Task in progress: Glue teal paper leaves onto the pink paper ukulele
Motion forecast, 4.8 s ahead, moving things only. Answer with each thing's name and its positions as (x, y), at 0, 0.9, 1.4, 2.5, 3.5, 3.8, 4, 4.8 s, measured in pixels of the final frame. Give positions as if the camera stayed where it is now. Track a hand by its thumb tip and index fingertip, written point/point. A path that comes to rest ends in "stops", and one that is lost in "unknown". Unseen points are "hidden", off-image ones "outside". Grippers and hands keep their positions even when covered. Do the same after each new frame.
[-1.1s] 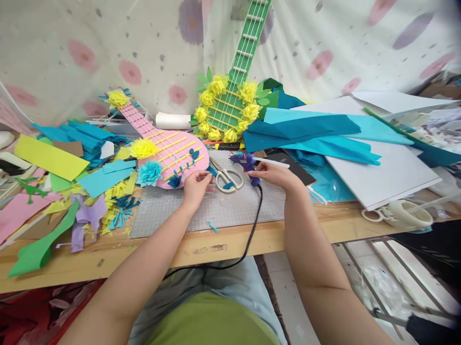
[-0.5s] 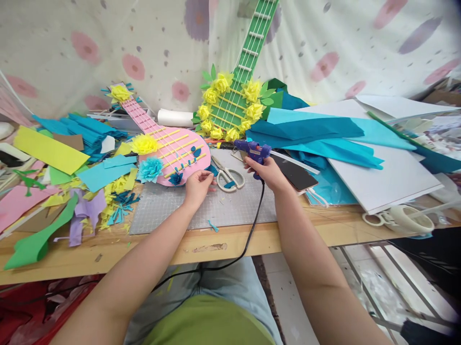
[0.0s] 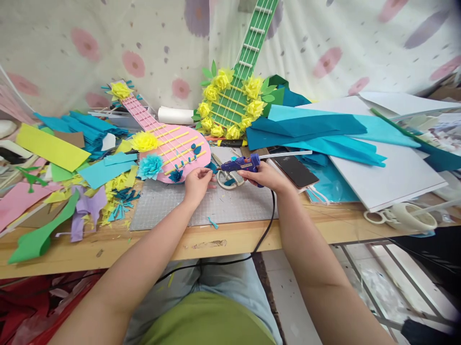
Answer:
teal paper leaf: (212, 169) (213, 169) (213, 169) (172, 154) (153, 181) (166, 181) (169, 180) (174, 179)
left hand: (213, 171)/(212, 172) (213, 172)/(213, 172) (216, 172)/(213, 173) (172, 156)/(164, 151) (154, 179)/(144, 180) (165, 183)/(156, 180) (168, 184)/(161, 180) (173, 182)/(166, 180)
right hand: (236, 172)/(246, 177) (236, 173)/(244, 176) (237, 170)/(247, 175) (248, 165)/(260, 166) (174, 180)/(163, 168) (178, 178)/(170, 167) stops

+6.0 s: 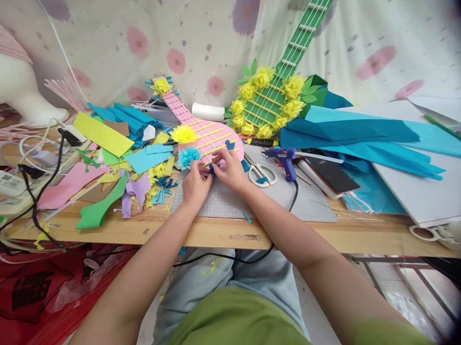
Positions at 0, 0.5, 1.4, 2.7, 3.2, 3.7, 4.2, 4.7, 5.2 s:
teal paper leaf: hidden hidden (225, 138) (247, 161) stops
left hand: (211, 175)/(205, 165) (182, 163)/(171, 157) (225, 140)/(224, 139) (251, 165)/(245, 163) (247, 166)/(243, 162) (246, 165)/(244, 165) (246, 166)/(243, 165) (243, 175)/(241, 174) (230, 161)/(230, 158)
right hand: (216, 165)/(210, 156) (238, 152)/(236, 143) (262, 166)/(262, 170) (251, 162)/(252, 158) (249, 164)/(251, 161) (246, 166)/(250, 165) (247, 165)/(250, 163) (246, 169)/(248, 164) (247, 168)/(247, 162)

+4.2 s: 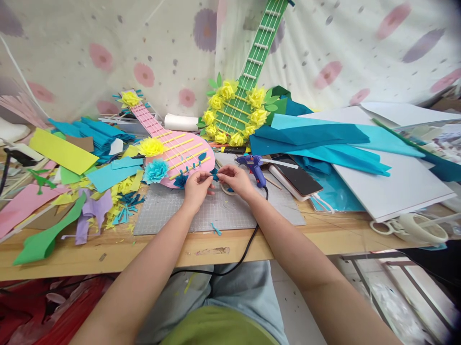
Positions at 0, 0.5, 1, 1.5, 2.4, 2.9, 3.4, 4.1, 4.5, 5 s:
pink paper ukulele: (175, 149) (175, 149) (175, 149) (174, 148) (176, 127) stops
teal paper leaf: (215, 174) (214, 175) (215, 175) hidden hidden hidden hidden (198, 173) (200, 177) (199, 177)
left hand: (214, 177)/(212, 176) (211, 187)/(210, 185) (196, 173)/(196, 170) (131, 140)/(146, 148) (133, 123)/(143, 130) (212, 192)/(213, 189) (203, 185)/(204, 186) (199, 177)/(191, 172) stops
right hand: (215, 175)/(219, 174) (214, 179)/(217, 174) (217, 179)/(217, 172) (208, 167)/(206, 161) (203, 155)/(205, 147) (212, 163)/(223, 146) (209, 170)/(217, 156) (199, 179)/(204, 170) stops

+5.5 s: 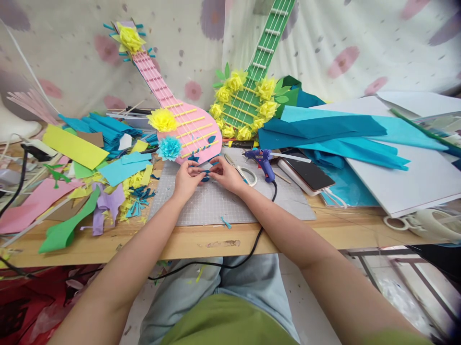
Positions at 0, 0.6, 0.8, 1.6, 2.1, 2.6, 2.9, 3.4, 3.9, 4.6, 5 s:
purple hot glue gun: (260, 156) (260, 156) (260, 156) (264, 148) (233, 169) (230, 170) (231, 169) (238, 163) (255, 154) (249, 155) (249, 155)
teal paper leaf: (207, 172) (195, 165) (198, 167) (203, 172) (203, 173) (203, 173) (203, 173) (205, 173) (175, 158) (175, 155) (180, 149)
left hand: (208, 173)/(198, 165) (196, 167)/(187, 158) (198, 168)/(187, 160) (203, 172)/(191, 165) (203, 171)/(189, 165) (203, 171)/(189, 165) (204, 172)/(190, 165) (205, 173)/(193, 165) (174, 159)/(160, 149) (175, 157)/(167, 144) (180, 151)/(179, 135)
right hand: (209, 175)/(210, 165) (212, 172)/(210, 167) (228, 174)/(225, 173) (253, 153)/(255, 157) (227, 175)/(228, 170) (224, 177)/(225, 169) (225, 176)/(226, 169) (230, 169)/(233, 163) (247, 159)/(254, 160) (233, 169)/(242, 171) (194, 162)/(184, 159)

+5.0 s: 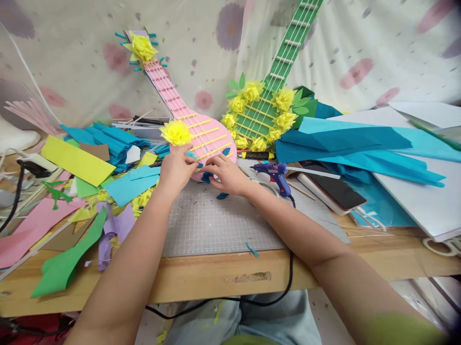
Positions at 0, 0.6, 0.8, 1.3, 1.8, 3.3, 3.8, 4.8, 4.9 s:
teal paper leaf: (200, 165) (200, 163) (200, 165) hidden hidden hidden (210, 169) stops
left hand: (196, 165)/(196, 147) (196, 164)/(199, 145) (196, 166)/(198, 145) (199, 170)/(207, 156) (200, 171)/(204, 165) (208, 157)/(206, 163) (201, 140)/(201, 140) (223, 195)/(227, 188) (222, 193)/(226, 187)
right hand: (211, 177)/(200, 174) (211, 180)/(201, 175) (209, 186)/(197, 180) (213, 188)/(205, 186) (213, 187)/(206, 186) (226, 175)/(216, 179) (242, 172)/(244, 174) (280, 181)/(290, 182) (274, 181)/(281, 178)

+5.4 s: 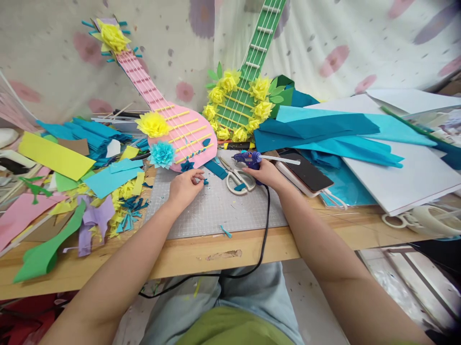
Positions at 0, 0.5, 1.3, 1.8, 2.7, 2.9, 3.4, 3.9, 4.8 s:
purple hot glue gun: (250, 159) (250, 159) (240, 158) (231, 157) (239, 167) (238, 167) (238, 167) (252, 153) (248, 156)
teal paper leaf: (204, 180) (203, 180) (206, 176) (215, 177) (206, 173) (206, 173) (208, 174) (209, 174) (173, 158)
left hand: (202, 181)/(205, 173) (199, 181)/(203, 168) (204, 176)/(202, 169) (217, 172)/(214, 172) (206, 172)/(195, 168) (207, 172)/(195, 168) (209, 173)/(197, 169) (210, 175)/(199, 169) (170, 160)/(167, 150)
right hand: (242, 169)/(246, 164) (243, 168)/(247, 166) (231, 167)/(234, 167) (219, 175)/(223, 166) (230, 175)/(231, 170) (230, 176)/(231, 174) (230, 176)/(230, 173) (240, 157)/(243, 167) (250, 168)/(263, 168)

